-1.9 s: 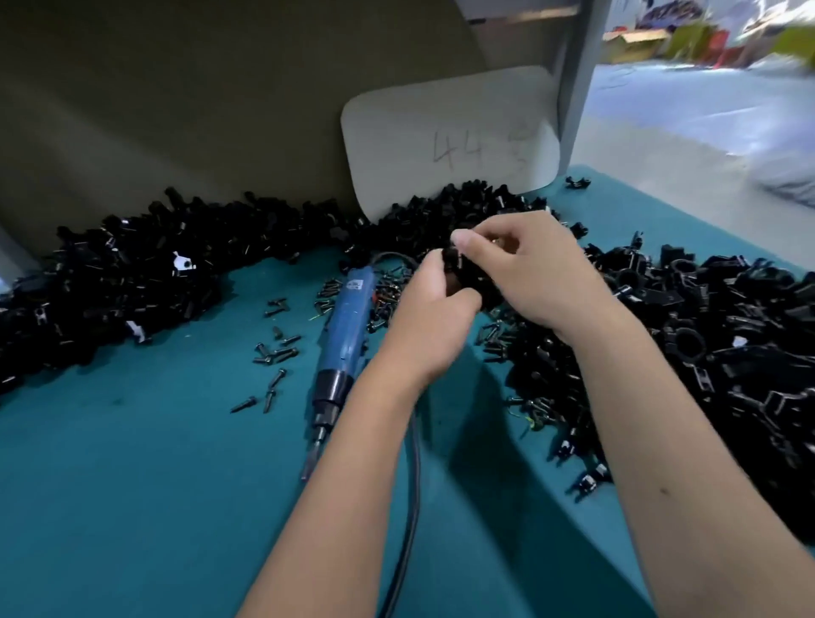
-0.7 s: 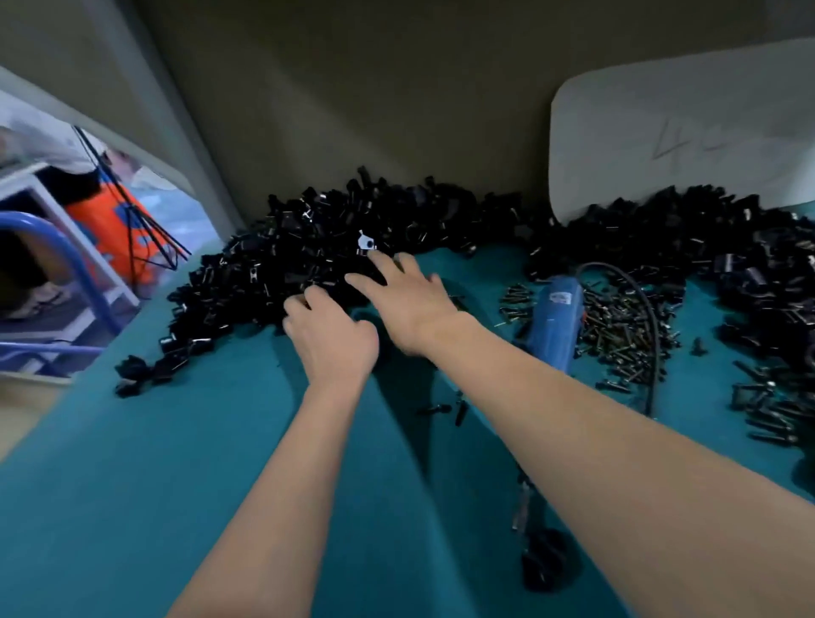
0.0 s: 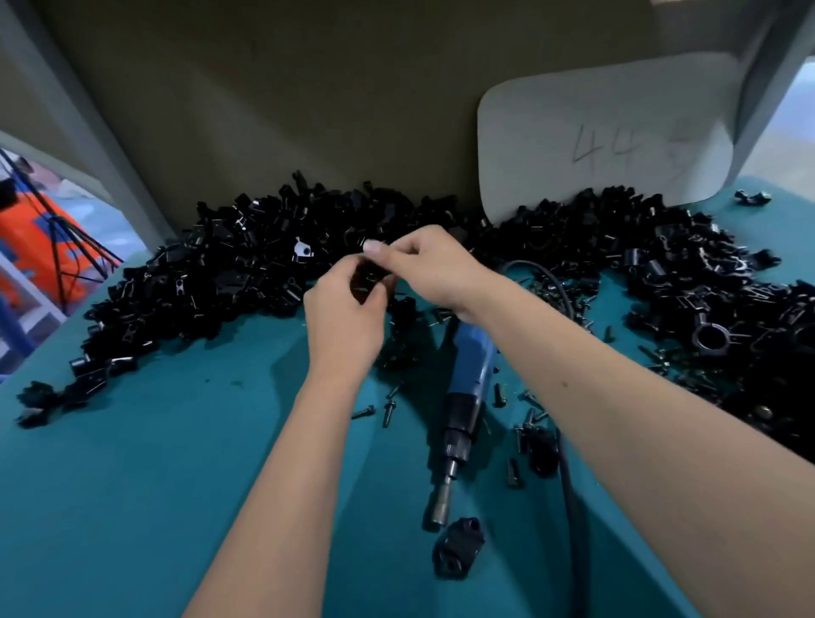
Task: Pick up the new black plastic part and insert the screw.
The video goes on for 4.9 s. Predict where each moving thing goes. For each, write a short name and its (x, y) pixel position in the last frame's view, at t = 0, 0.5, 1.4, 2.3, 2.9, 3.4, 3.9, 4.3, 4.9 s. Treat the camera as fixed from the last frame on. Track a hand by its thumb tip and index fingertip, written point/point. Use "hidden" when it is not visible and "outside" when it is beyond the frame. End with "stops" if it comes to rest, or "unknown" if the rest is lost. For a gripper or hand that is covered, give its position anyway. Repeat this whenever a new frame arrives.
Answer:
black plastic clamp half: (368, 278) (405, 300) (429, 340) (455, 323) (446, 331) (502, 334) (591, 364) (572, 357) (598, 372)
black plastic clamp half: hidden hidden (491, 331) (468, 318) (456, 327) (508, 322) (597, 355) (580, 351) (603, 362)
left hand: (386, 280)/(384, 260) (426, 292)/(409, 287) (455, 340)/(442, 314) (459, 332)/(451, 308) (444, 339)/(447, 323) (497, 336)/(498, 324) (592, 357)/(587, 348) (568, 352)/(555, 340) (593, 364)/(596, 360)
right hand: (369, 243)/(402, 286) (469, 276)/(461, 271) (487, 342)/(487, 303) (482, 324)/(457, 294) (452, 352)/(447, 310) (557, 330)/(545, 329) (668, 429)/(667, 376) (586, 383)/(589, 370) (725, 530)/(748, 456)

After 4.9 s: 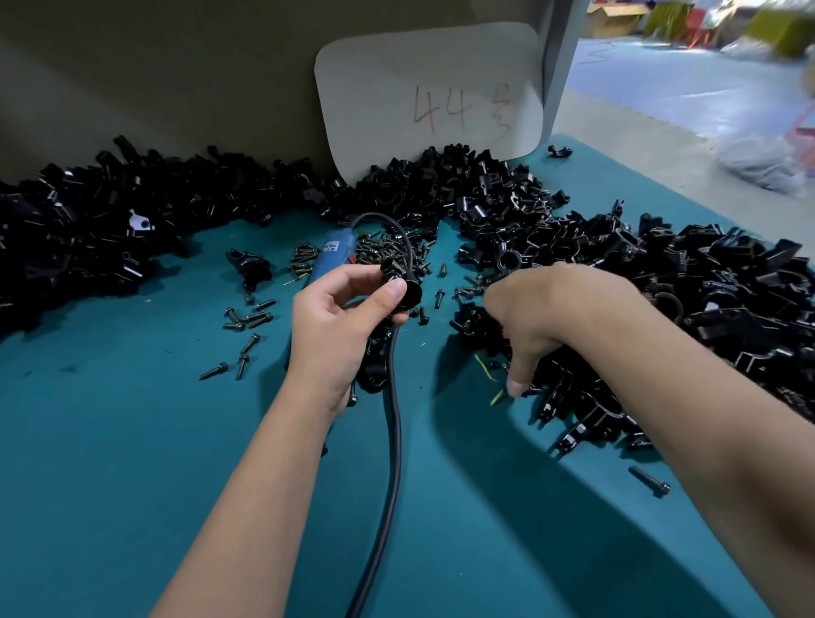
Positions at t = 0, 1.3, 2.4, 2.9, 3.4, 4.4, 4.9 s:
black plastic clamp half: (402, 292) (451, 347) (446, 347) (472, 353) (359, 283) (284, 278) (293, 285)
black plastic clamp half: (405, 283) (462, 340) (453, 335) (482, 350) (363, 275) (288, 270) (295, 278)
left hand: (401, 287)/(397, 281) (465, 364)/(453, 347) (450, 373)/(438, 357) (493, 373)/(476, 357) (358, 278)/(346, 272) (292, 284)/(282, 267) (304, 290)/(294, 272)
right hand: (505, 396)/(520, 341) (502, 390)/(499, 356) (484, 360)/(493, 345) (493, 235)/(490, 250) (479, 263)/(454, 281) (290, 240)/(306, 258) (283, 242)/(330, 280)

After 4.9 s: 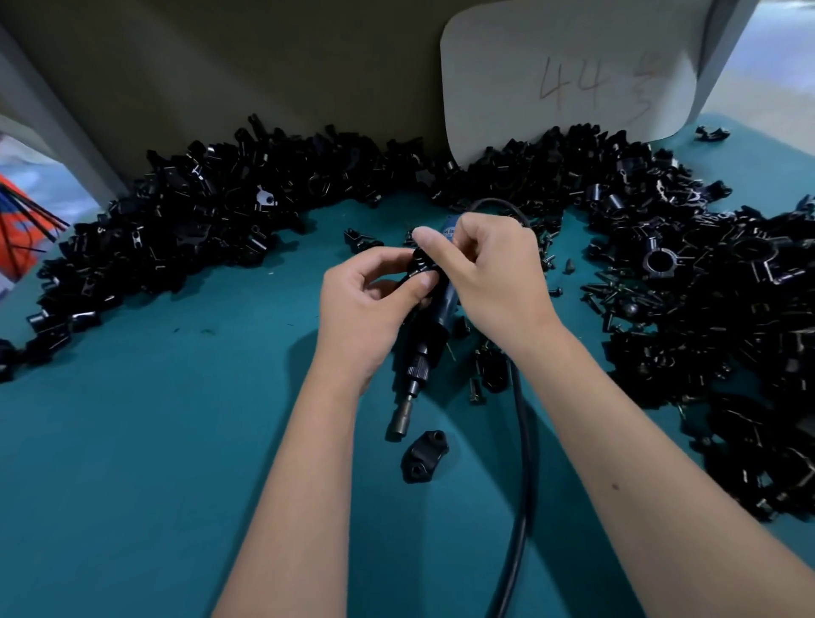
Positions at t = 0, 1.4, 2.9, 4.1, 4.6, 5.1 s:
black plastic clamp half: (423, 271) (414, 269) (408, 284) (412, 274) stops
right hand: (420, 225)/(463, 270) (436, 248)/(442, 250) (441, 224)/(438, 241) (439, 237)/(430, 242) (431, 242)/(433, 253) (426, 241)/(431, 257)

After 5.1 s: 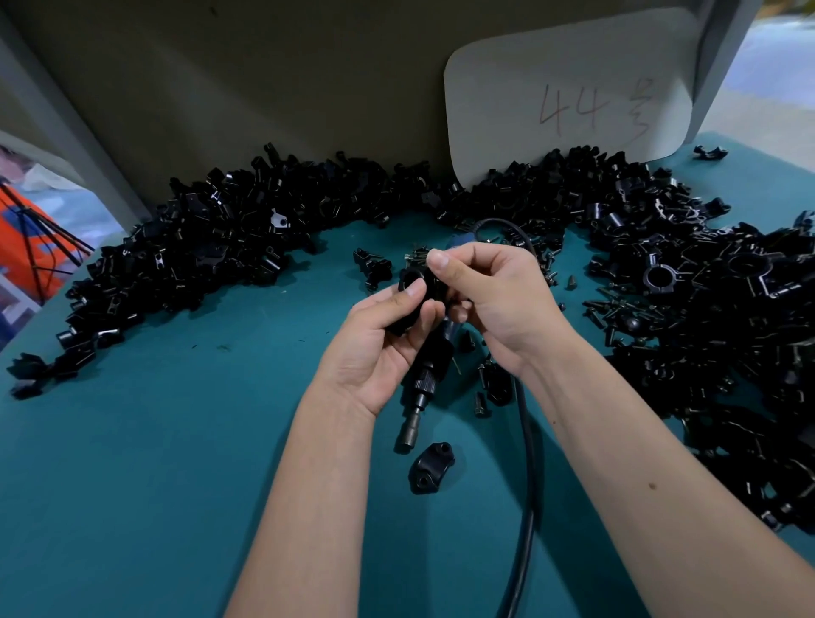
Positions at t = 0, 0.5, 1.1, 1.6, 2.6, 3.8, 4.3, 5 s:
black plastic clamp half: (415, 292) (414, 279) (391, 295) (404, 298) (423, 294) (412, 286) stops
black plastic clamp half: (427, 283) (422, 271) (402, 287) (411, 290) (431, 288) (420, 280) (425, 282) (429, 279)
small metal screw: (429, 264) (424, 264) (413, 291) hidden hidden hidden hidden hidden
small metal screw: hidden hidden hidden hidden hidden hidden (529, 265) (441, 266)
left hand: (425, 289)/(436, 285) (434, 296)/(434, 274) (399, 298)/(407, 295) (413, 318)/(418, 301) (430, 298)/(425, 280) (430, 295)/(405, 279) (429, 291)/(412, 279) (429, 292)/(429, 280)
right hand: (431, 260)/(435, 274) (434, 255)/(465, 299) (445, 298)/(466, 300) (423, 273)/(413, 273) (418, 261)/(445, 287) (531, 323)/(536, 298) (535, 259)/(523, 259) (447, 254)/(445, 269)

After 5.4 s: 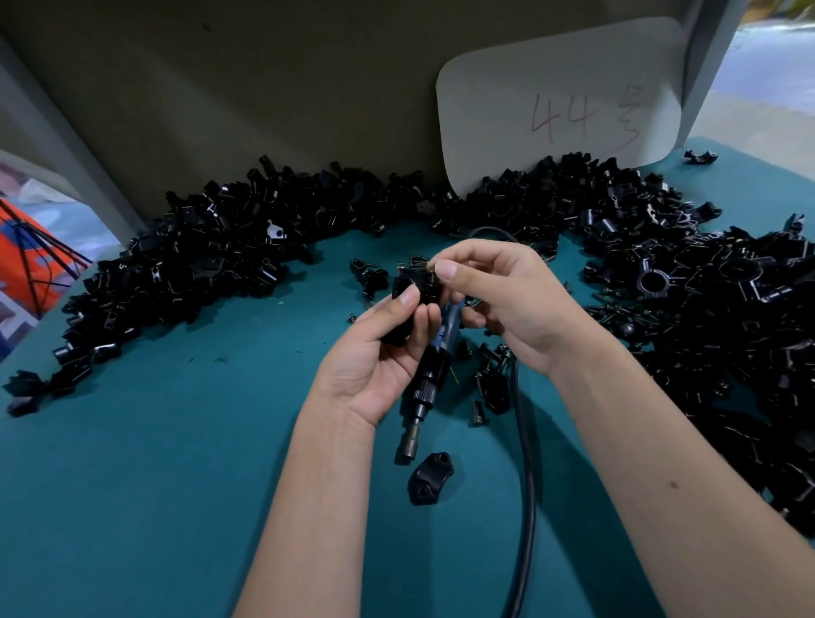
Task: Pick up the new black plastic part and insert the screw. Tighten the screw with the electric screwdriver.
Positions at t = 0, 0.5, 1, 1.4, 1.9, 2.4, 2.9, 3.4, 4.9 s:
blue electric screwdriver: (441, 342) (441, 342) (441, 342) (441, 342) (441, 342) (441, 342) (441, 342) (441, 342) (541, 255)
black plastic clamp half: (409, 298) (415, 300) (413, 300) (409, 296) (413, 282) (410, 295) (409, 295) (397, 291) (388, 353)
black plastic clamp half: (422, 285) (428, 290) (426, 288) (420, 285) (419, 271) (419, 287) (416, 288) (410, 282) (398, 348)
small metal screw: (430, 270) (429, 272) (422, 267) (414, 266) (428, 261) hidden hidden hidden hidden
left hand: (423, 298)/(431, 294) (427, 300)/(431, 296) (420, 298)/(432, 294) (416, 294)/(426, 291) (438, 288)/(407, 274) (436, 305)/(421, 291) (434, 301)/(431, 282) (420, 301)/(423, 271) (402, 328)/(386, 358)
right hand: (439, 269)/(430, 271) (429, 266)/(436, 281) (423, 265)/(439, 282) (422, 259)/(415, 271) (432, 243)/(431, 267) (431, 267)/(416, 278) (420, 271)/(431, 283) (428, 253)/(443, 304) (529, 190)/(541, 202)

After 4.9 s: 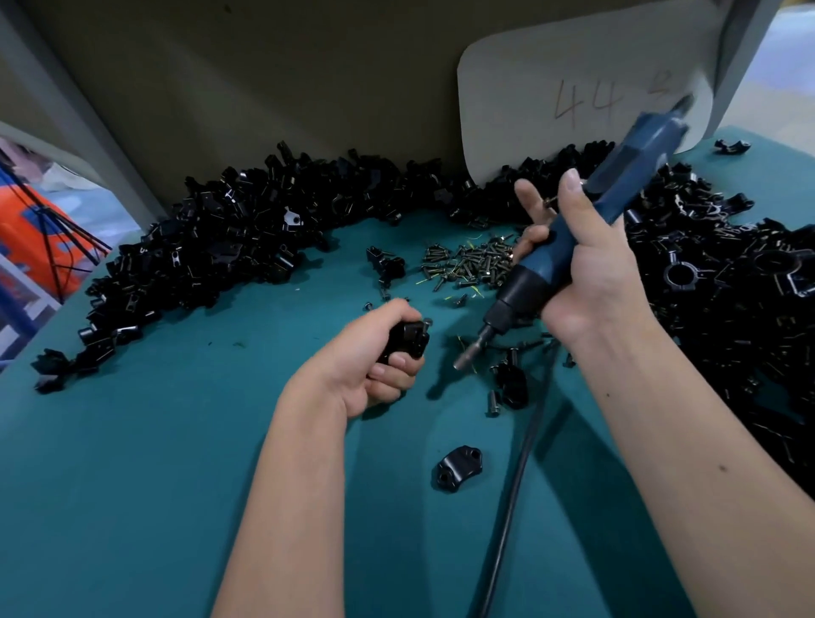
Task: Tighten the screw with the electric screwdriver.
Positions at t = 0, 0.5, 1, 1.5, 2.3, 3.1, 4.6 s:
blue electric screwdriver: (569, 242) (584, 246) (590, 236) (589, 238) (586, 236) (582, 240) (593, 245)
black plastic clamp half: (406, 340) (418, 360) (424, 365) (425, 364) (423, 364) (422, 366) (428, 363)
black plastic clamp half: (416, 336) (425, 357) (432, 361) stops
small metal screw: (427, 324) (436, 355) stops
left hand: (420, 316)/(404, 345) (429, 344)/(416, 356) (436, 347)/(415, 366) (437, 348)/(418, 365) (436, 348)/(418, 363) (436, 349)/(420, 363) (445, 342)/(429, 357)
right hand: (557, 176)/(568, 189) (634, 160)/(597, 211) (627, 151)/(596, 201) (633, 159)/(594, 208) (629, 158)/(588, 207) (625, 165)/(585, 216) (647, 167)/(594, 212)

